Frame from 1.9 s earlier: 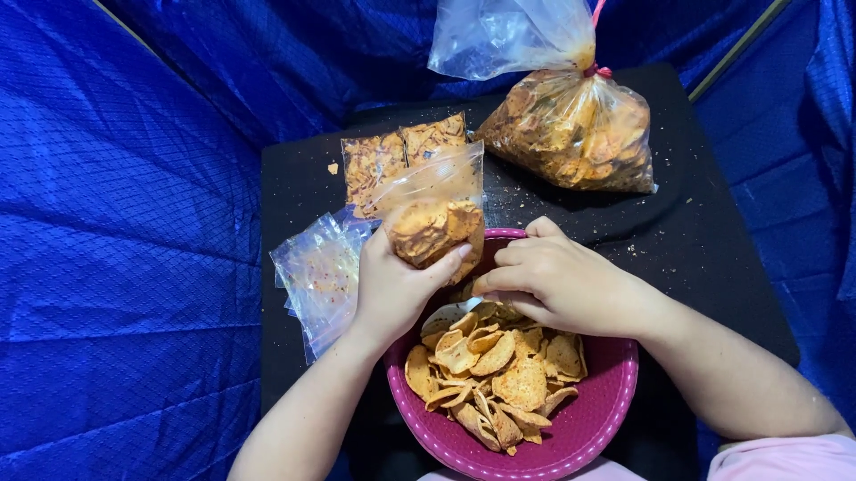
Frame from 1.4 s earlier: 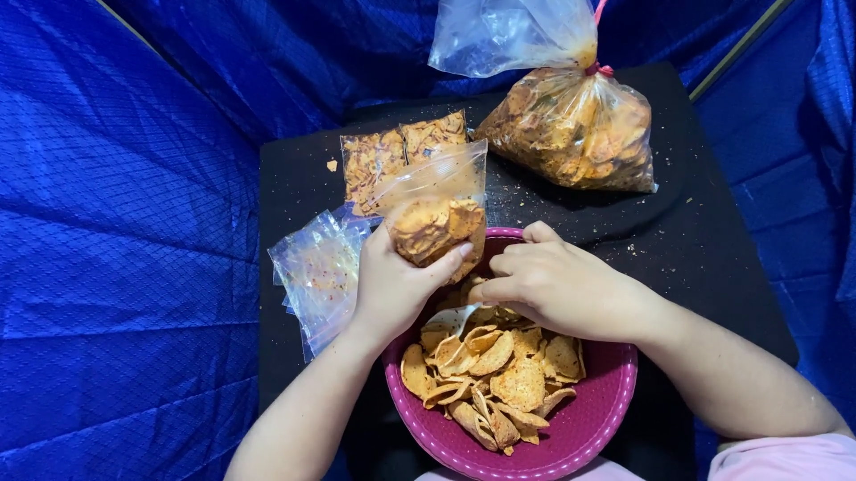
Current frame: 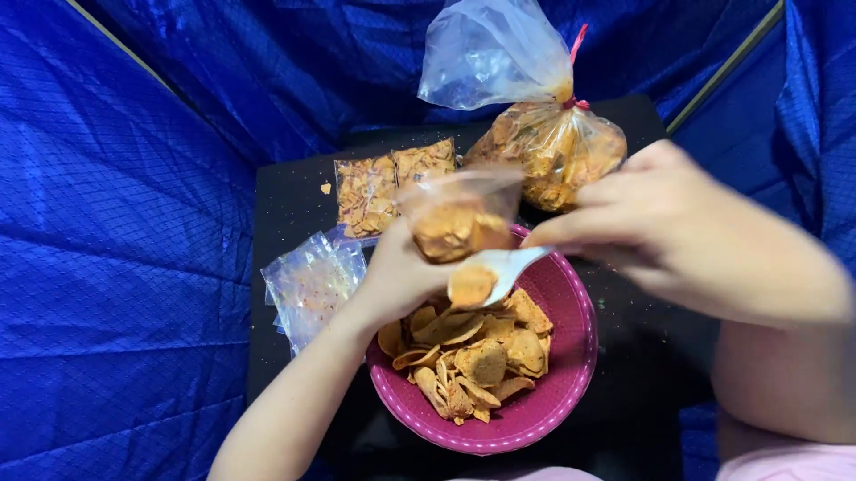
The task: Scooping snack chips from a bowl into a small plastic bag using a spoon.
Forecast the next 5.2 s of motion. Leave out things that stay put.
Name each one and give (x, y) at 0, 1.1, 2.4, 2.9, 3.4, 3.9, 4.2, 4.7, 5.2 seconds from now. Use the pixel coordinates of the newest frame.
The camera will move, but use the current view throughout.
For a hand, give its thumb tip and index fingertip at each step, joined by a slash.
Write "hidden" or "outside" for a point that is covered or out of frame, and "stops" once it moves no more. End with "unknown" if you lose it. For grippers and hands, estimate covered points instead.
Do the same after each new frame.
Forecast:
small clear zip bag of chips: (461, 218) (473, 248) (477, 254) (476, 249) (477, 245) (473, 245) (470, 248) (471, 248) (438, 213)
white plastic spoon: (503, 267) (516, 177) (519, 176) (503, 203) (507, 168) (477, 242) (467, 261) (479, 249) (552, 243)
left hand: (486, 272)/(479, 210) (480, 300)/(481, 255) (487, 302)/(492, 254) (488, 297)/(484, 242) (483, 291)/(481, 243) (482, 293)/(485, 239) (480, 296)/(477, 245) (487, 307)/(492, 225) (469, 259)/(449, 210)
right hand: (564, 261)/(528, 241) (585, 174)/(554, 160) (595, 171)/(559, 156) (580, 195)/(536, 183) (582, 172)/(555, 148) (524, 241)/(503, 222) (507, 253)/(485, 244) (529, 230)/(504, 226) (621, 225)/(586, 222)

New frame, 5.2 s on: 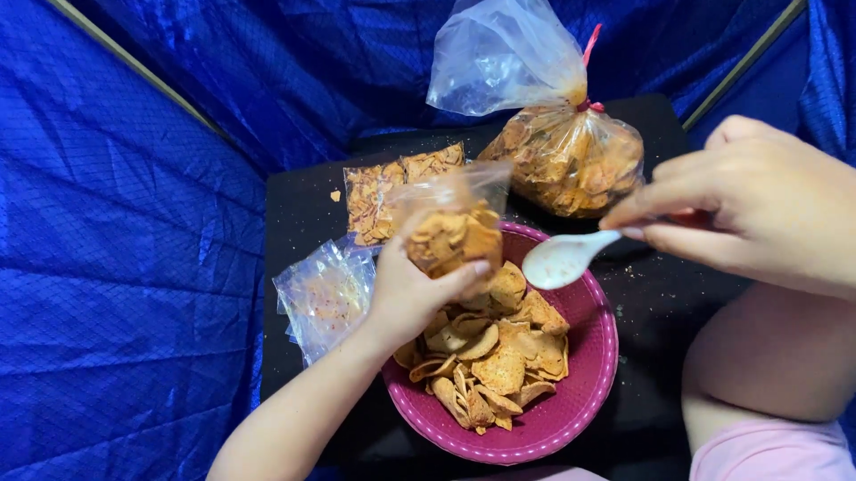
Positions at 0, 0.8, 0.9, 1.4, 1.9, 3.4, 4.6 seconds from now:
small clear zip bag of chips: (452, 224) (461, 240) (460, 238) (462, 237) (446, 229) (473, 252) (472, 252)
white plastic spoon: (571, 254) (547, 304) (546, 306) (545, 324) (547, 326) (546, 310) (539, 330)
left hand: (485, 272)/(463, 221) (487, 280)/(474, 232) (485, 278)/(475, 235) (487, 272)/(478, 229) (476, 263)/(461, 222) (492, 282)/(492, 237) (500, 284)/(489, 242)
right hand: (644, 235)/(607, 231) (570, 274)/(565, 281) (566, 279)/(557, 281) (551, 299)/(550, 305) (563, 290)/(560, 294) (555, 289)/(575, 296) (542, 316)/(540, 321)

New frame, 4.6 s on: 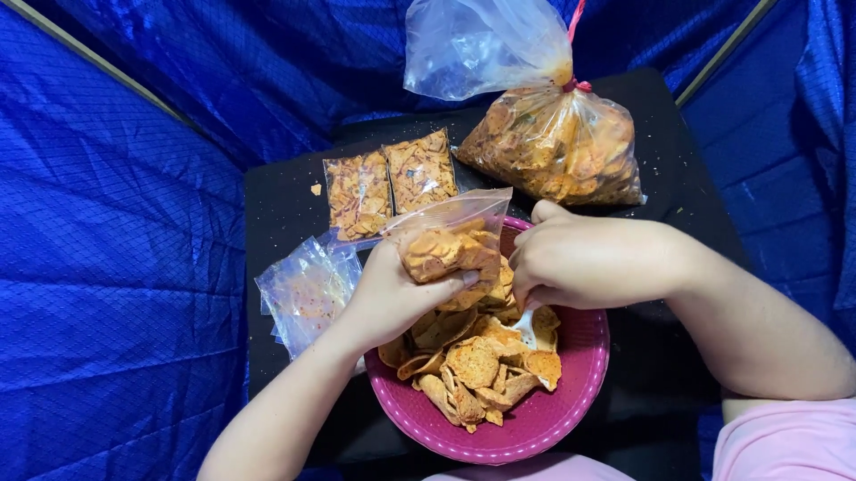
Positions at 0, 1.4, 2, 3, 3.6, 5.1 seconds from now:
small clear zip bag of chips: (452, 247) (455, 266) (497, 305) (437, 256) (467, 270) (455, 256)
white plastic spoon: (526, 325) (541, 309) (545, 326) (521, 235) (508, 192) (493, 215)
left hand: (483, 280)/(471, 236) (476, 308)/(478, 261) (504, 352)/(517, 289) (463, 300)/(454, 258) (490, 305)/(487, 260) (479, 289)/(477, 232)
right hand: (529, 310)/(526, 315) (557, 270)/(554, 275) (550, 286)/(555, 290) (556, 211)/(544, 205) (571, 178)/(560, 172) (557, 203)/(539, 196)

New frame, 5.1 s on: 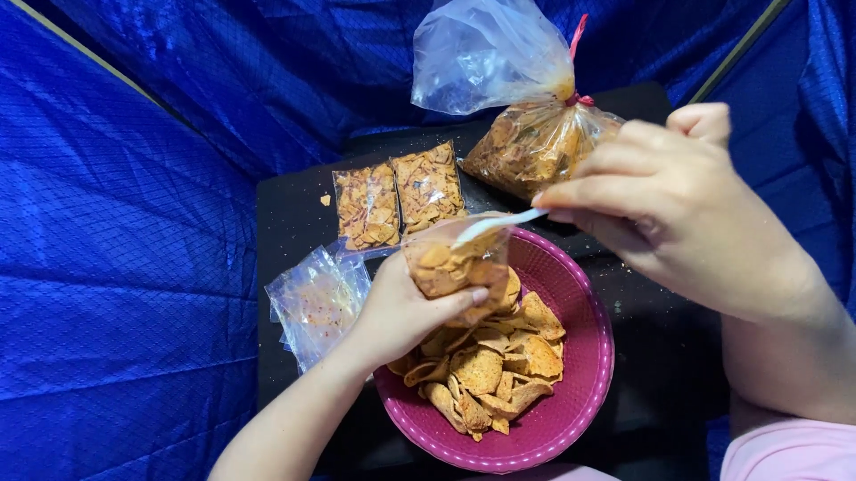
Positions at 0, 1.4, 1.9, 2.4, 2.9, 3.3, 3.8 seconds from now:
small clear zip bag of chips: (459, 265) (420, 226) stops
white plastic spoon: (495, 224) hidden (450, 328) (484, 259) (489, 290) (478, 331) (464, 322)
left hand: (483, 296)/(481, 241) (450, 252)/(427, 206) (453, 252)/(435, 216) (444, 248)/(434, 214) (448, 256)/(428, 204) (452, 252)/(433, 209) (454, 251)/(437, 218)
right hand: (557, 212)/(539, 205) (482, 321)/(473, 337) (487, 288)/(483, 301) (521, 245)/(515, 245) (516, 276)/(507, 283) (488, 327)/(488, 342) (501, 281)/(490, 298)

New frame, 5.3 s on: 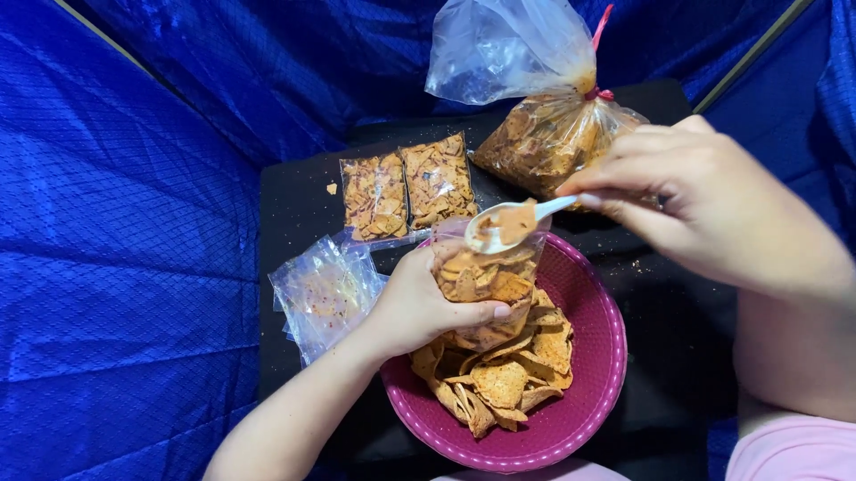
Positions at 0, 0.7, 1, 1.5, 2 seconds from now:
small clear zip bag of chips: (487, 278) (483, 265) (482, 265) (428, 218) (434, 224)
white plastic spoon: (519, 219) (493, 209) (493, 221) (596, 164) (554, 295)
left hand: (506, 313)/(503, 258) (503, 298)/(486, 251) (504, 292)/(494, 224) (459, 248)/(443, 211) (465, 249)/(446, 211)
right hand: (588, 207)/(566, 196) (561, 209)/(539, 193) (563, 212)/(540, 199) (670, 163)/(662, 148) (575, 287)/(584, 296)

